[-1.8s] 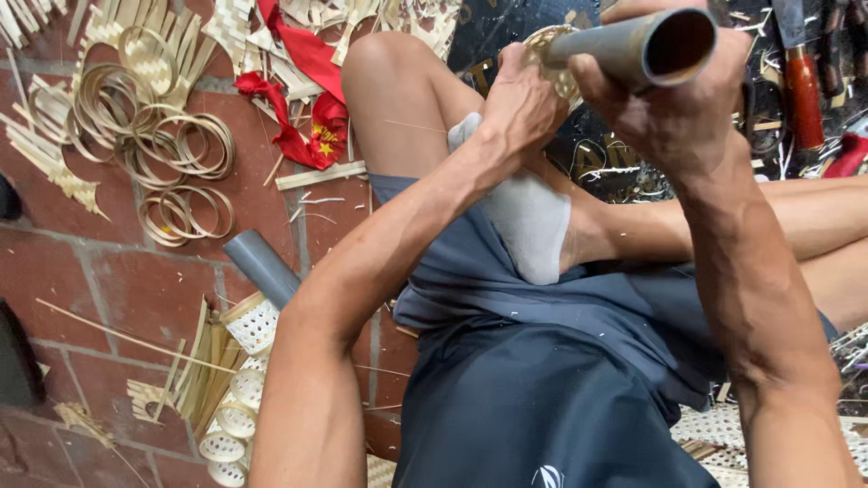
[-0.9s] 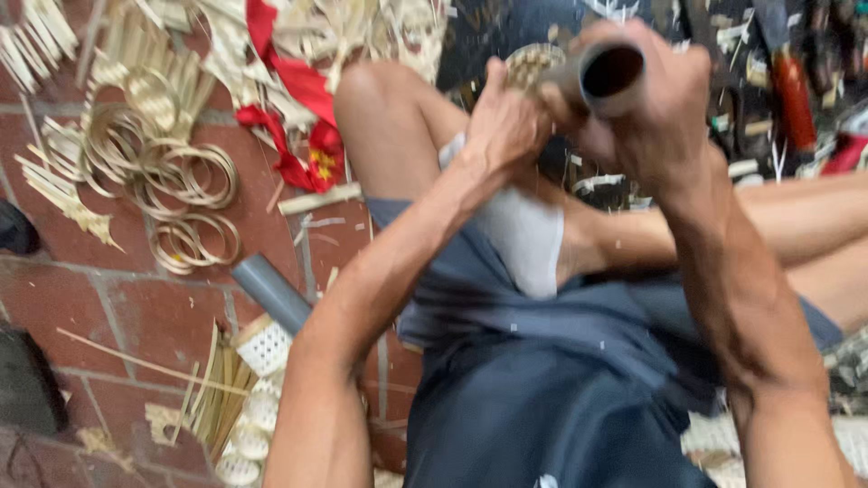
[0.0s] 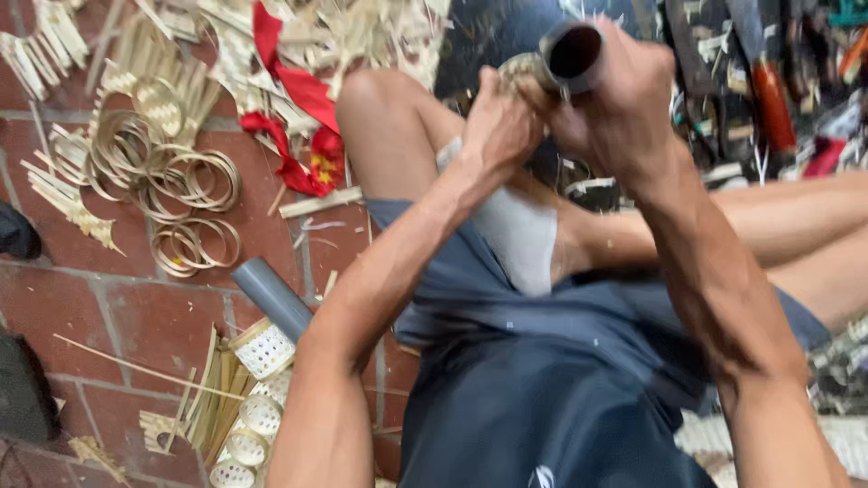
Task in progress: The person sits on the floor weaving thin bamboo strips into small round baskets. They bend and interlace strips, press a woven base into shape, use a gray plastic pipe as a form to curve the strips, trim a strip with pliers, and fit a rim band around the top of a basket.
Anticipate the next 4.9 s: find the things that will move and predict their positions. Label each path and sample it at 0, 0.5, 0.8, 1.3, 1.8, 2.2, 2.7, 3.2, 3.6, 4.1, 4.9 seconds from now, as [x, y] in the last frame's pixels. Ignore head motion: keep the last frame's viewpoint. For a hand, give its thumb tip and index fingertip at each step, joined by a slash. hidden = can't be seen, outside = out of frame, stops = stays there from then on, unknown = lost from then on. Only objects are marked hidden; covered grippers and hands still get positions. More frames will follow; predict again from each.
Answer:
small woven bamboo basket: [525, 81] [528, 90] [529, 114] [525, 113] [520, 112] [537, 125] [537, 127] [545, 118] [544, 118] [546, 104] [465, 99]
long gray plastic pipe: [566, 60] [617, 60] [647, 75] [601, 103] [598, 122] [785, 71] [590, 88] [601, 97] [586, 116] [653, 85] [722, 53]
left hand: [534, 120]/[516, 127] [518, 125]/[517, 125] [503, 158]/[518, 141] [485, 158]/[500, 100] [485, 167]/[498, 110] [500, 158]/[504, 99] [513, 149]/[520, 92] [523, 144]/[528, 90] [523, 139]/[530, 91] [497, 99]/[507, 86] [452, 81]/[464, 70]
right hand: [533, 82]/[573, 53] [555, 82]/[589, 60] [569, 98]/[603, 70] [512, 134]/[549, 89] [507, 160]/[536, 105] [744, 106]/[805, 71] [543, 105]/[574, 72] [563, 110]/[589, 80] [544, 141]/[574, 106] unknown

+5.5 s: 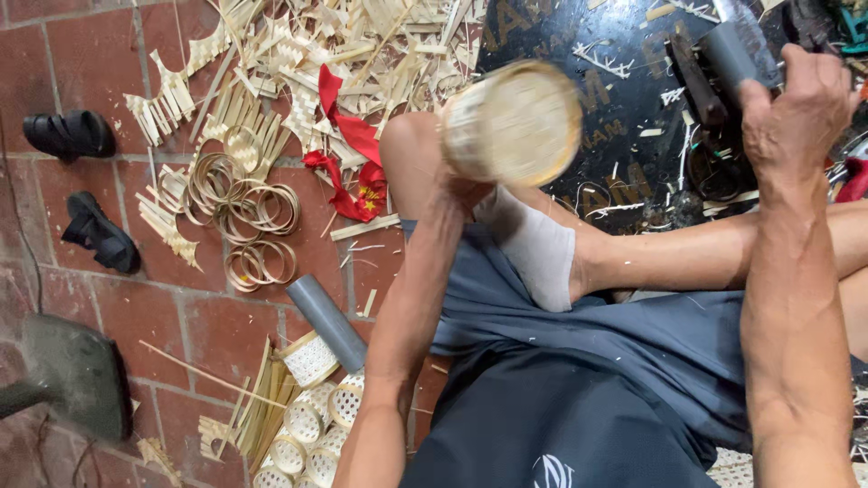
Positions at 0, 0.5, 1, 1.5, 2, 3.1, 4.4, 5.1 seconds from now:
small woven bamboo basket: [513, 125] [574, 137] [577, 134] [587, 127] [589, 152] [591, 142] [600, 140] [599, 137]
long gray plastic pipe: [743, 75] [771, 137] stops
left hand: [493, 122]/[502, 109] [548, 124]/[546, 121] [548, 128]/[546, 122] [538, 102]/[537, 89] [579, 112]/[587, 101] [569, 128]/[564, 105] [580, 128]/[571, 124] [562, 135]/[561, 123]
right hand: [757, 101]/[779, 70] [605, 126]/[602, 118] [612, 130]/[613, 121] [624, 126]/[635, 139] [615, 124]/[622, 108] [616, 138]/[634, 126] [629, 128]/[635, 124] [633, 130]/[641, 123]

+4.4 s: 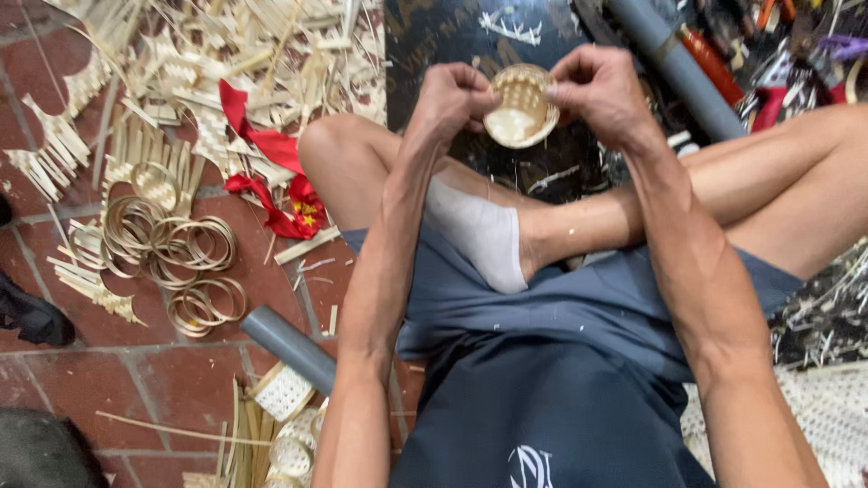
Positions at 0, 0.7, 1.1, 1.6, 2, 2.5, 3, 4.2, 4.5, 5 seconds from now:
long gray plastic pipe: [674, 65] [674, 65] [674, 65] [674, 65] [674, 65] [674, 65] [674, 65] [674, 65] [668, 89] [655, 24]
flat bamboo strip: hidden hidden hidden outside [724, 291] outside [700, 174] [758, 188] [743, 194] [792, 184]
left hand: [499, 97]/[489, 94] [482, 107]/[479, 95] [407, 112]/[406, 109] [404, 113]/[406, 108] [403, 116]/[405, 113] [424, 145]/[427, 141] [300, 294]/[293, 289] [553, 123]/[560, 105] [656, 68]/[672, 48] [605, 119]/[600, 80]
right hand: [545, 90]/[550, 85] [548, 90]/[554, 83] outside [849, 384]/[855, 386] [712, 342]/[710, 344] [830, 349]/[810, 326] [646, 218]/[637, 212] [749, 192]/[735, 191] [736, 193]/[728, 193] [808, 187]/[778, 177]

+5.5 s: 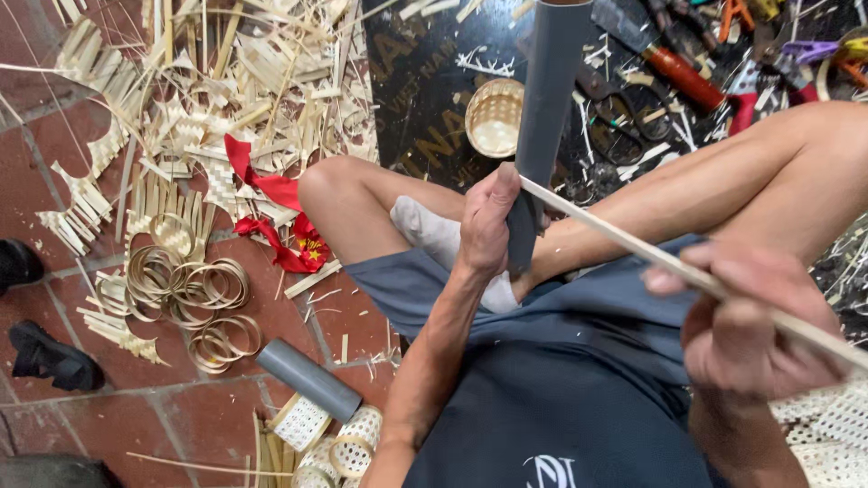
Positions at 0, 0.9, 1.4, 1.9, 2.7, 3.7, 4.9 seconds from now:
long gray plastic pipe: [545, 115] [556, 139] [562, 153] [560, 261] [580, 182] [548, 207] [320, 248]
flat bamboo strip: [685, 268] [618, 249] [586, 240] [551, 308] [547, 210] [495, 236] [448, 234]
left hand: [503, 172]/[544, 183] [568, 261]/[578, 248] [524, 216]/[504, 165] [535, 301]/[602, 297] [540, 237]/[524, 183] [508, 262]/[506, 230] [386, 250]/[403, 236]
right hand: [751, 294]/[721, 262] [546, 290]/[539, 270] [663, 278]/[661, 267] [568, 211]/[561, 194] [573, 227]/[573, 241] [551, 249]/[539, 193] [553, 150]/[547, 146]

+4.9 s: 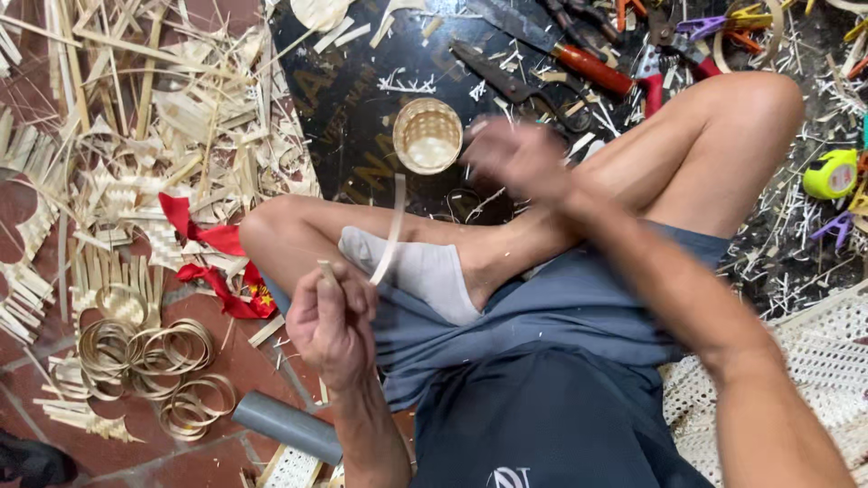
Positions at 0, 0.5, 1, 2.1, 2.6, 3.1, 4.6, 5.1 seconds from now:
flat bamboo strip: [389, 251] [389, 208] [385, 218] [383, 249] [387, 259] [377, 332] [381, 250] [360, 231]
dark metal pliers: [583, 23] [504, 139] [433, 245] [448, 293] [446, 302] [473, 316] [451, 301] [511, 194]
left hand: [330, 278]/[344, 261] [380, 253]/[389, 238] [406, 246]/[411, 236] [408, 283]/[409, 281] [410, 298]/[409, 296] [351, 255]/[361, 238] [403, 292]/[399, 292] [324, 280]/[333, 284]
right hand: [483, 153]/[477, 150] [577, 37]/[568, 13] [480, 264]/[471, 244] [494, 321]/[495, 307] [494, 336]/[466, 332] [512, 313]/[512, 303] [469, 320]/[470, 330] [563, 127]/[564, 122]

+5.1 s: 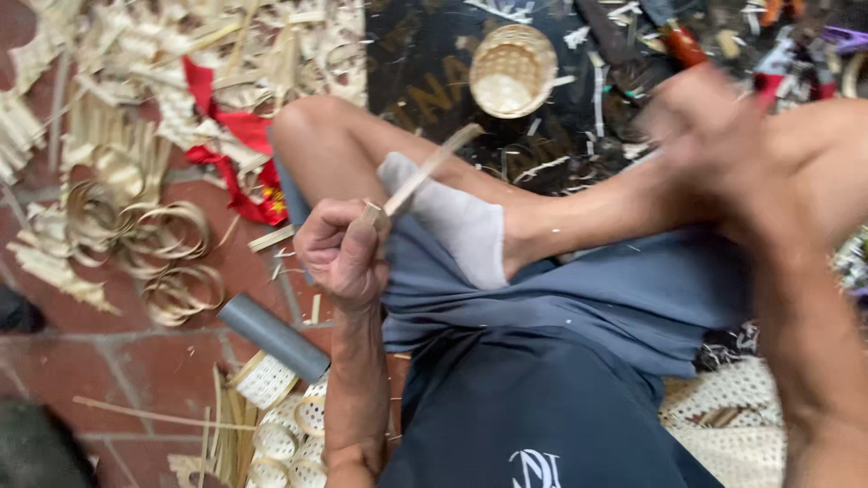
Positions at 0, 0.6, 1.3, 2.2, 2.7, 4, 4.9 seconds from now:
small woven bamboo basket: [513, 72] [513, 72] [513, 72] [508, 72] [536, 99] [528, 100] [524, 101]
flat bamboo strip: [418, 176] [464, 211] [541, 204] [623, 176] [583, 165] [603, 123] [586, 145]
dark metal pliers: [589, 187] [731, 53] stops
left hand: [366, 220]/[372, 225] [341, 226]/[371, 226] [474, 249]/[479, 238] [509, 122]/[513, 114] [496, 125]/[511, 118] [525, 150]/[536, 115] [485, 117]/[491, 84]
right hand: [659, 121]/[663, 115] [647, 114]/[629, 100] [616, 263]/[598, 239] [731, 247]/[712, 227] [697, 232]/[672, 217] [681, 198]/[675, 178] [645, 235]/[645, 216]

